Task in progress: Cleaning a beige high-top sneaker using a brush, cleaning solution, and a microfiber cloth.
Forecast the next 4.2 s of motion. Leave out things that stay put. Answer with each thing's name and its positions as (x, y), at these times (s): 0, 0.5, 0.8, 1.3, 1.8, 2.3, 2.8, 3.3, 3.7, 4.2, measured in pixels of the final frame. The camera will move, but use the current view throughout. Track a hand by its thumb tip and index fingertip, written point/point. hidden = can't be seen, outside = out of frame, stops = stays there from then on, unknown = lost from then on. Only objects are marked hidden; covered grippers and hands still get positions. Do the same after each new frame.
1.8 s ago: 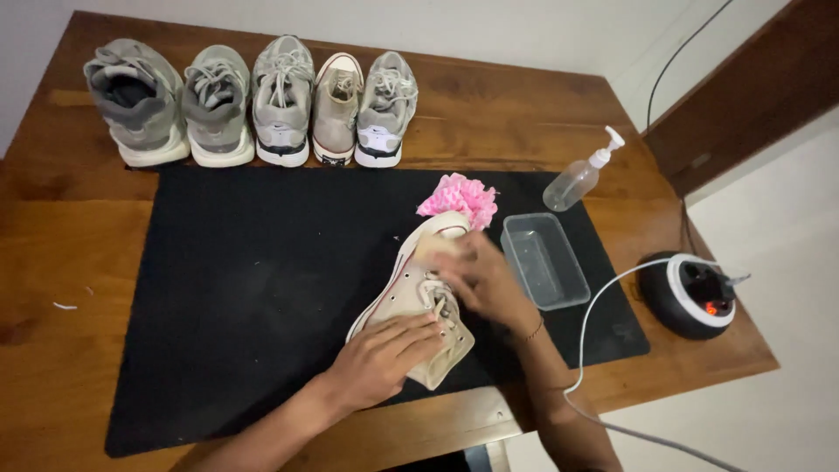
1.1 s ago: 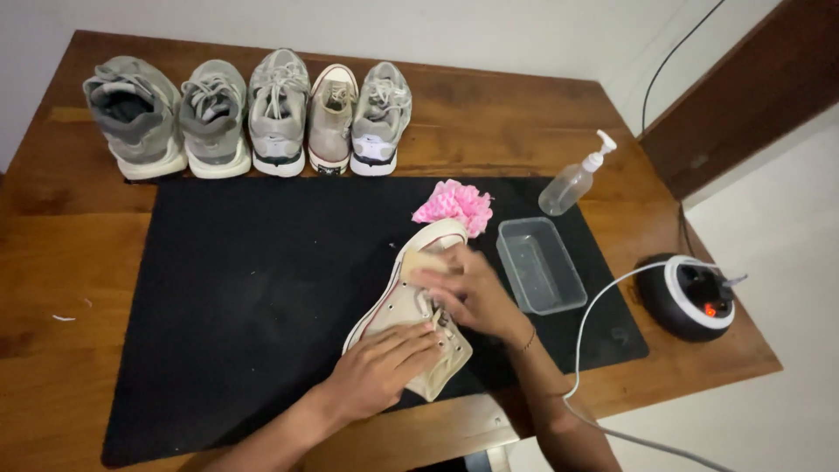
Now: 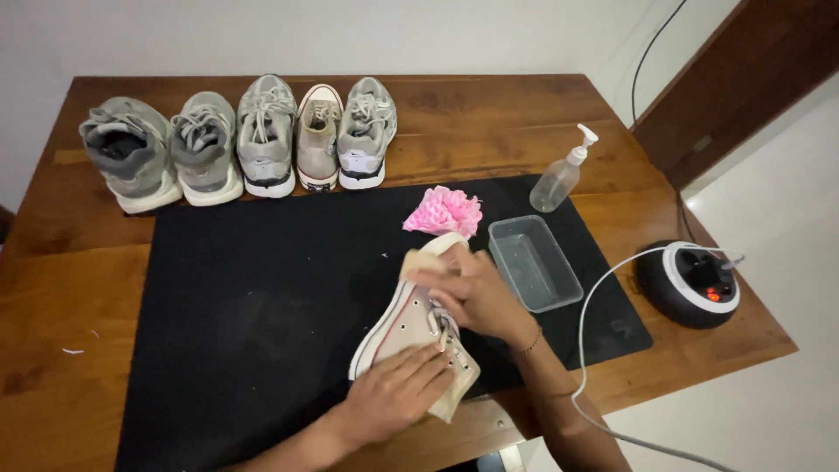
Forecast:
beige high-top sneaker: (413, 328) (418, 331) (416, 331) (418, 332) (418, 326) (409, 317) (413, 313) (412, 318) (406, 312) (404, 304)
wooden shoe brush: (427, 267) (427, 272) (421, 276) (424, 269) (454, 237) (429, 255) (467, 227) (451, 240) (422, 273) (423, 267)
left hand: (441, 377)/(453, 372) (453, 379)/(457, 375) (447, 377)/(455, 372) (450, 380)/(456, 377) (447, 375)/(455, 374) (411, 368)/(444, 360) (411, 365)/(444, 359) (433, 369)/(447, 364) (396, 374)/(436, 351) (391, 366)/(428, 344)
right hand: (437, 287)/(415, 270) (436, 286)/(412, 272) (430, 290)/(408, 275) (424, 292)/(417, 282) (446, 266)/(440, 255) (438, 271)/(428, 252) (462, 251)/(460, 239) (454, 264)/(442, 241) (435, 287)/(420, 268) (434, 289)/(417, 264)

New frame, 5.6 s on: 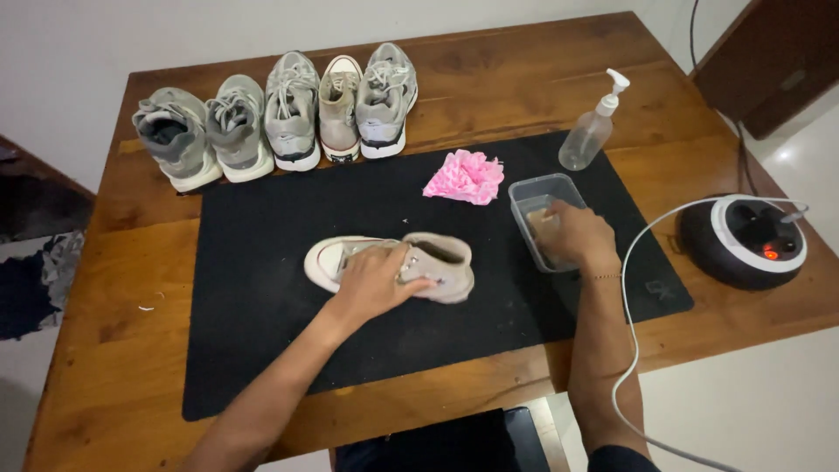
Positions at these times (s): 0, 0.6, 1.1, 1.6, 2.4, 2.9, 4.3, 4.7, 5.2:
beige high-top sneaker: (393, 267) (394, 268) (400, 263) (387, 262) (379, 257) (380, 257) (392, 282) stops
wooden shoe brush: (544, 226) (543, 228) (540, 170) (412, 248) (415, 257) (424, 227) (408, 286) (415, 271) (428, 271)
left hand: (429, 286)/(406, 247) (408, 279)/(401, 283) (403, 254)/(392, 268) (377, 247)/(389, 253) (370, 254)/(381, 241) (370, 255)/(383, 239) (383, 270)/(403, 262) (387, 274)/(407, 272) (388, 273)/(406, 269)
right hand: (542, 239)/(546, 216) (541, 239)/(547, 218) (529, 196)/(534, 174) (410, 276)/(408, 255) (424, 270)/(417, 252) (425, 257)/(419, 244) (408, 312)/(401, 296) (424, 288)/(423, 267) (439, 271)/(432, 251)

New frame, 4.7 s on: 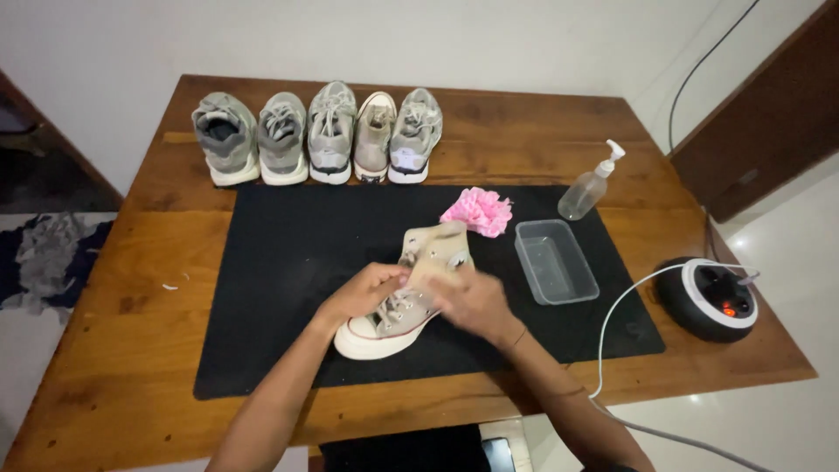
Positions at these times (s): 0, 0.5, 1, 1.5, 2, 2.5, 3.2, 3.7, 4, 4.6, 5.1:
wooden shoe brush: (434, 278) (440, 283) (447, 288) (460, 274) (495, 266) (495, 268) (498, 272) stops
pink microfiber cloth: (478, 211) (478, 211) (478, 211) (478, 211) (478, 211) (478, 211) (465, 217) (448, 270) (429, 268) (432, 304) (406, 323)
left hand: (407, 279)/(425, 279) (408, 278)/(425, 276) (406, 275)/(421, 272) (404, 273)/(418, 269) (388, 268)/(401, 262) (394, 267)/(408, 260) (411, 280)/(420, 261) (412, 281)/(421, 263) (412, 286)/(428, 274) (409, 286)/(424, 272) (421, 300)/(434, 285)
right hand: (440, 295)/(440, 277) (450, 285)/(445, 266) (449, 296)/(449, 271) (461, 302)/(461, 275) (493, 281)/(501, 265) (481, 264)/(500, 238) (471, 219)/(468, 219) (443, 280)/(447, 276) (417, 286)/(424, 283) (431, 298)/(430, 275) (403, 332)/(404, 325)

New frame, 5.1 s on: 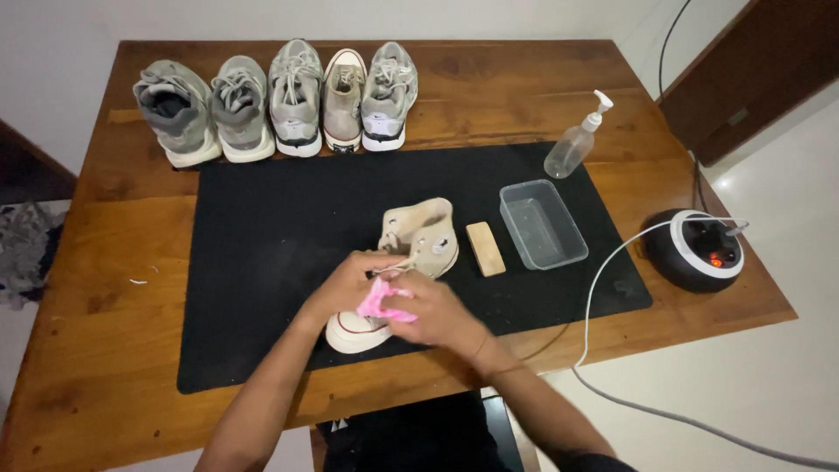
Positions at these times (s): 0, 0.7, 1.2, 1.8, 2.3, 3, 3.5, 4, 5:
beige high-top sneaker: (396, 271) (392, 261) (389, 255) (396, 263) (383, 256) (384, 258) (386, 253) (384, 252) (388, 258)
pink microfiber cloth: (387, 302) (408, 280) (353, 293) (378, 330) (399, 263) (411, 267) (397, 275) (416, 257) (421, 276)
left hand: (400, 278)/(413, 261) (386, 256)/(399, 241) (383, 259)/(394, 241) (394, 265)/(406, 250) (384, 253)/(396, 236) (379, 253)/(393, 237) (377, 251)/(392, 235) (378, 250)/(389, 231) (385, 253)/(396, 237)
right hand: (384, 312)/(384, 305) (403, 279)/(403, 268) (375, 313)/(364, 311) (382, 347)/(374, 346) (392, 266)/(391, 240) (401, 274)/(404, 257) (387, 278)/(382, 264) (402, 264)/(399, 246) (418, 280)/(418, 272)

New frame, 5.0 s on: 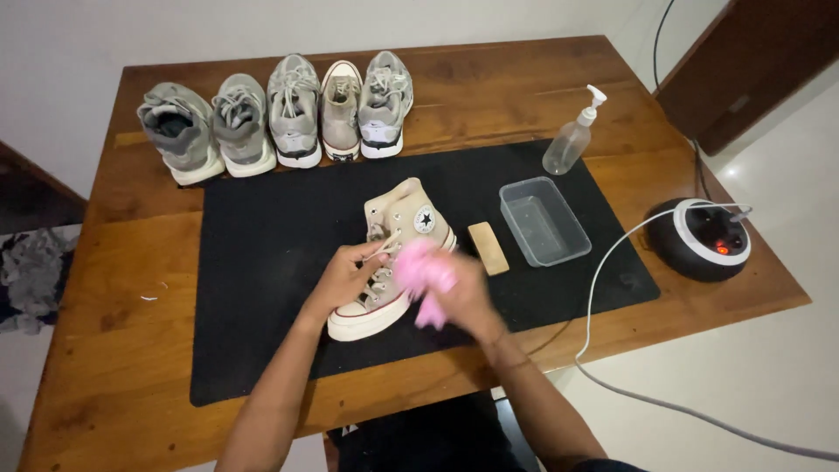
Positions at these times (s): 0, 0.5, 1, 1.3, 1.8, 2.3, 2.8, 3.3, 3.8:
beige high-top sneaker: (389, 260) (395, 257) (387, 267) (374, 257) (378, 250) (370, 247) (407, 241) (391, 237) (380, 241)
wooden shoe brush: (488, 248) (488, 248) (488, 248) (486, 244) (483, 237) (542, 211) (530, 219) (380, 305) (359, 251)
pink microfiber cloth: (423, 275) (408, 327) (462, 175) (446, 167) (457, 178) stops
left hand: (387, 255)/(397, 239) (391, 261)/(396, 240) (374, 282)/(383, 275) (341, 267)/(357, 257) (420, 279)/(408, 247) (429, 255)/(417, 252) (399, 267)/(383, 275) (354, 251)/(350, 275) (341, 239)/(357, 269)
right hand: (420, 280)/(420, 272) (401, 328)/(396, 312) (461, 165)/(470, 152) (439, 182)/(449, 161) (468, 250)/(473, 228) (536, 220)/(542, 203) (526, 219)/(528, 223) (389, 305)/(377, 293) (368, 270)/(350, 267)

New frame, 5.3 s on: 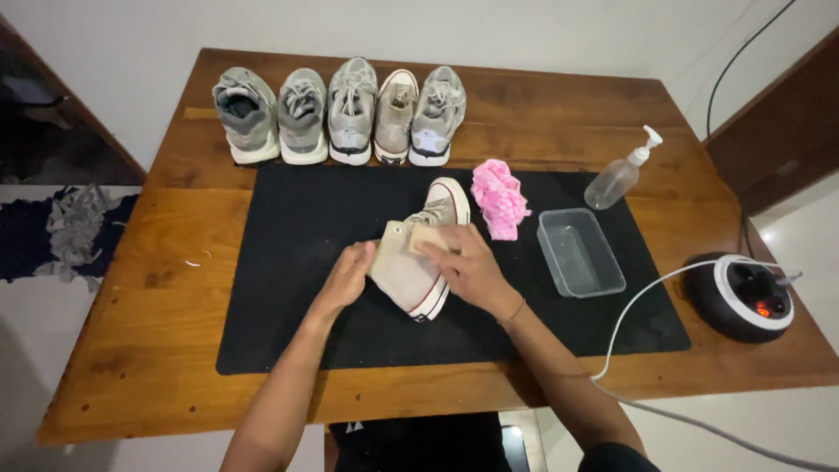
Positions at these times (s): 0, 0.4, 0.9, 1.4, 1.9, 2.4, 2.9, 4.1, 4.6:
beige high-top sneaker: (421, 252) (421, 247) (421, 247) (413, 244) (407, 247) (403, 258) (417, 240) (414, 245) (411, 243)
wooden shoe brush: (431, 241) (425, 280) (500, 241) (497, 259) stops
pink microfiber cloth: (499, 198) (499, 198) (499, 198) (493, 189) (490, 196) (464, 213) (378, 239) (391, 298) (383, 293)
left hand: (374, 238)/(388, 274) (387, 250)/(392, 259) (381, 241)/(370, 249) (365, 214)/(361, 236) (353, 221)/(363, 240) (360, 224)/(364, 248) (356, 227)/(355, 250) (361, 225)/(368, 248) (354, 225)/(374, 235)
right hand: (426, 269)/(413, 262) (428, 290)/(415, 284) (491, 249)/(489, 229) (503, 221)/(498, 189) (490, 196)/(489, 181) (491, 199)/(488, 187) (364, 275)/(365, 244) (389, 302)/(382, 286) (382, 302)/(373, 287)

